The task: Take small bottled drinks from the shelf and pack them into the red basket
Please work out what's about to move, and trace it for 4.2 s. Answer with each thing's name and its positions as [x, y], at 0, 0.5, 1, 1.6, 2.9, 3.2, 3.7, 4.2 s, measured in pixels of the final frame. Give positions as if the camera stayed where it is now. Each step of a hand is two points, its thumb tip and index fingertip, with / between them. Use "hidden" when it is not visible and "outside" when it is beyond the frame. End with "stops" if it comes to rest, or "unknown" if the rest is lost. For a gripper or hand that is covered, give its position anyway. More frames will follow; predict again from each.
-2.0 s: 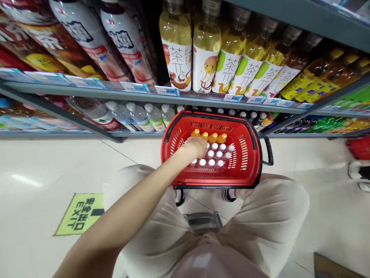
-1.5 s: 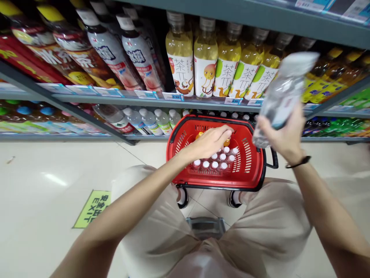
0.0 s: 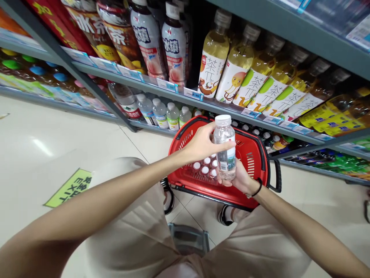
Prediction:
clear bottle with blue label and white cap: [225, 150] [226, 153] [228, 152] [227, 152] [219, 137] [221, 135] [231, 137] [230, 135]
left hand: [235, 146]/[229, 134] [231, 136]/[228, 141] [230, 126]/[232, 134] [229, 127]/[229, 135] unknown
right hand: [226, 155]/[217, 171] [225, 159]/[216, 181] [229, 157]/[219, 187] [229, 156]/[219, 187] [228, 160]/[223, 160] [226, 162]/[232, 152] [240, 157]/[255, 142] [238, 157]/[249, 143]

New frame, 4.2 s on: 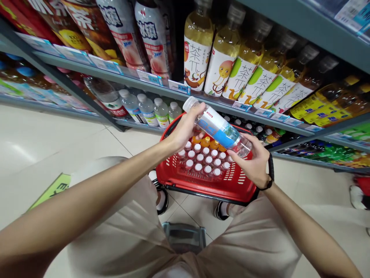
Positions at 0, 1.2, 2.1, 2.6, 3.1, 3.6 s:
clear bottle with blue label and white cap: [219, 128] [222, 154] [227, 175] [227, 172] stops
left hand: [206, 102]/[209, 121] [226, 163]/[222, 145] [188, 173]/[181, 169] [183, 171]/[175, 167] [181, 169]/[173, 166] [184, 171]/[177, 165]
right hand: [228, 152]/[239, 136] [224, 154]/[224, 149] [231, 180]/[232, 170] [223, 178]/[226, 174] [224, 176]/[225, 169] [224, 172]/[226, 169]

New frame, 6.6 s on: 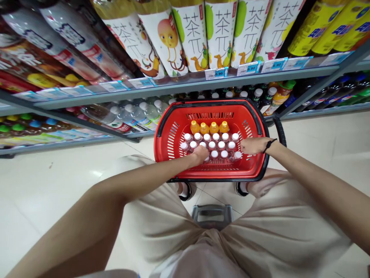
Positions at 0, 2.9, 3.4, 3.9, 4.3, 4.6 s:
clear bottle with blue label and white cap: hidden hidden hidden [205, 108] [187, 118] [187, 110]
left hand: [205, 158]/[203, 156] [203, 165]/[210, 163] [211, 163]/[210, 159] [200, 102]/[216, 114] [175, 77]/[206, 102] [166, 70]/[194, 87]

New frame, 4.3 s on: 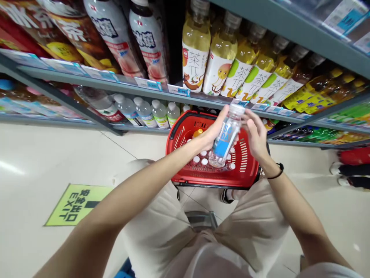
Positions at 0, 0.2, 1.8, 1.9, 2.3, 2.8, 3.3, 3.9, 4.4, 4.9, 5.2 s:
clear bottle with blue label and white cap: [226, 136] [219, 127] [220, 148] [216, 145] [215, 139] [216, 140] [210, 139] [214, 139] [214, 136] [221, 130] [222, 125]
left hand: [228, 107]/[243, 129] [221, 98]/[229, 113] [224, 116]/[239, 129] [218, 109]/[235, 125] [210, 101]/[229, 120] [212, 106]/[231, 119] [205, 102]/[224, 114] [206, 104]/[228, 114] [206, 103]/[224, 111] [213, 102]/[215, 107] [206, 97]/[210, 104]
right hand: [247, 122]/[240, 115] [230, 132]/[213, 139] [223, 148]/[208, 159] [220, 149]/[207, 155] [213, 156]/[214, 145] [210, 160]/[218, 148] [212, 166]/[205, 162] [208, 161]/[214, 150] [210, 159]/[213, 152] [235, 136]/[220, 150] [240, 136]/[226, 142]

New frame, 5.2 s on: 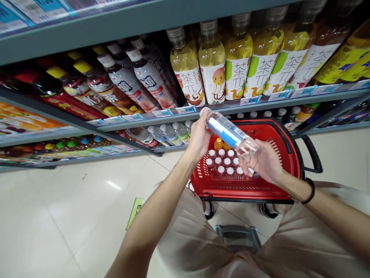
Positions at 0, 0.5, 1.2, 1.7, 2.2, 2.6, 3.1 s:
clear bottle with blue label and white cap: [230, 132] [225, 134] [227, 134] [234, 139] [246, 151] [224, 144] [233, 143]
left hand: [205, 108]/[212, 113] [192, 114]/[205, 113] [197, 115]/[204, 113] [214, 126]/[215, 125] [229, 139]/[235, 142] [207, 111]/[217, 110] [223, 133]/[223, 130]
right hand: [253, 139]/[239, 149] [244, 157]/[252, 136] [247, 147]/[249, 142] [259, 132]/[250, 163] [266, 139]/[254, 187] [244, 162]/[233, 174] [246, 161]/[249, 147]

